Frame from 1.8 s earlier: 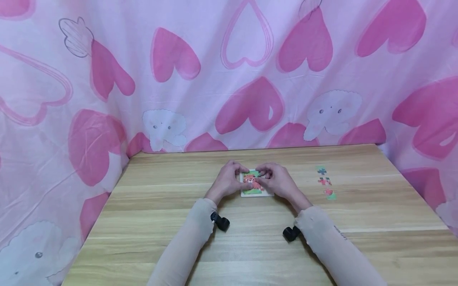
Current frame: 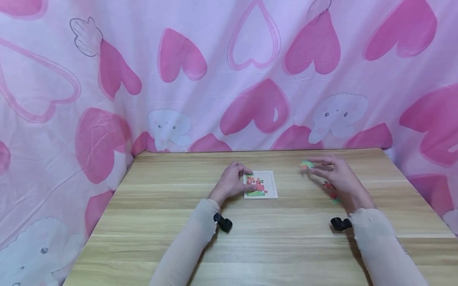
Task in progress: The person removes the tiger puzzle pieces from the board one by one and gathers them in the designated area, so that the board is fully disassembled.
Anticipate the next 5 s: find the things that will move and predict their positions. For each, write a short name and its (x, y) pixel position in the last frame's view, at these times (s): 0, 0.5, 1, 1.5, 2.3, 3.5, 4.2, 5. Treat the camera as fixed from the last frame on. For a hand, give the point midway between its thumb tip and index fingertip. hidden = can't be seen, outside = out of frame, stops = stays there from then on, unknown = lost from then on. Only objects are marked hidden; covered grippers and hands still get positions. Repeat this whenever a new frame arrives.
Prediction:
right hand: (312, 167) (313, 170) (311, 173) (310, 173) (310, 173) (297, 144) (265, 170) (261, 187)

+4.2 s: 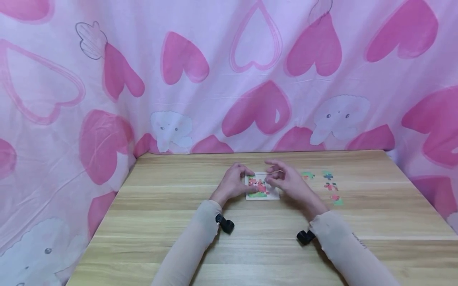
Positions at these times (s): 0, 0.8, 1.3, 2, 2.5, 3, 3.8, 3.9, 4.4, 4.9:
orange tiger puzzle piece: (261, 185) (261, 186) (261, 185) (261, 186) (261, 185) (261, 185) (260, 185) (260, 186) (262, 183) (276, 167)
right hand: (267, 172) (263, 189) (263, 189) (262, 188) (262, 187) (264, 185) (263, 184) (263, 183) (264, 179) (277, 167)

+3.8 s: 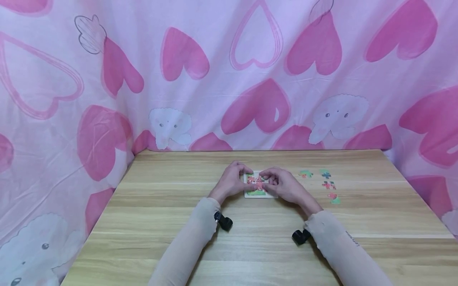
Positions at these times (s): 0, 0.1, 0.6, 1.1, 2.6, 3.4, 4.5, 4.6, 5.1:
orange tiger puzzle piece: (259, 184) (259, 184) (260, 182) (275, 165) (311, 180) (309, 183) (309, 185) stops
right hand: (262, 182) (261, 181) (262, 177) (276, 165) (315, 179) (312, 184) (312, 185) (312, 185) (317, 178)

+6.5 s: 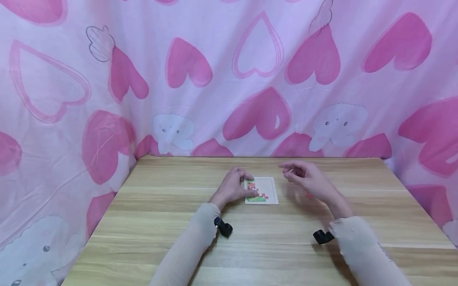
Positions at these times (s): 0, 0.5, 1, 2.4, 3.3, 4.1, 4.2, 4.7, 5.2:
right hand: (284, 173) (271, 184) (266, 190) (260, 195) (263, 197) stops

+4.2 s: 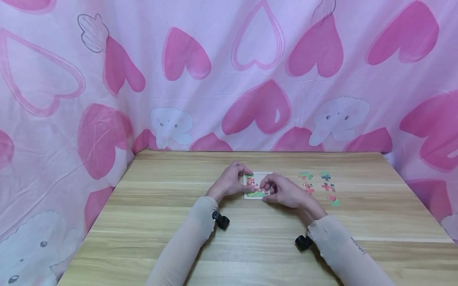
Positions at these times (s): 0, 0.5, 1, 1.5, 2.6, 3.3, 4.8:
orange puzzle piece with grass edge: (260, 193) (261, 193) (262, 192) (266, 188) (311, 183) (313, 199) (312, 202)
right hand: (264, 195) (264, 196) (265, 193) (269, 188) (317, 183) (319, 199) (316, 200)

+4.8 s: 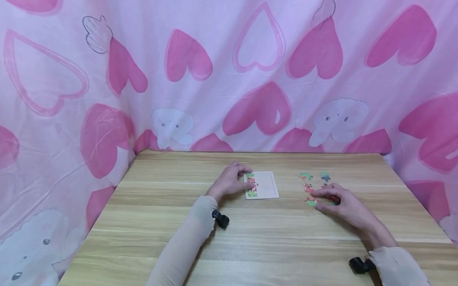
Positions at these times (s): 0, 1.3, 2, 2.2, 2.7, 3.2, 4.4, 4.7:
right hand: (316, 200) (311, 174) (261, 171) (256, 176) (254, 183) stops

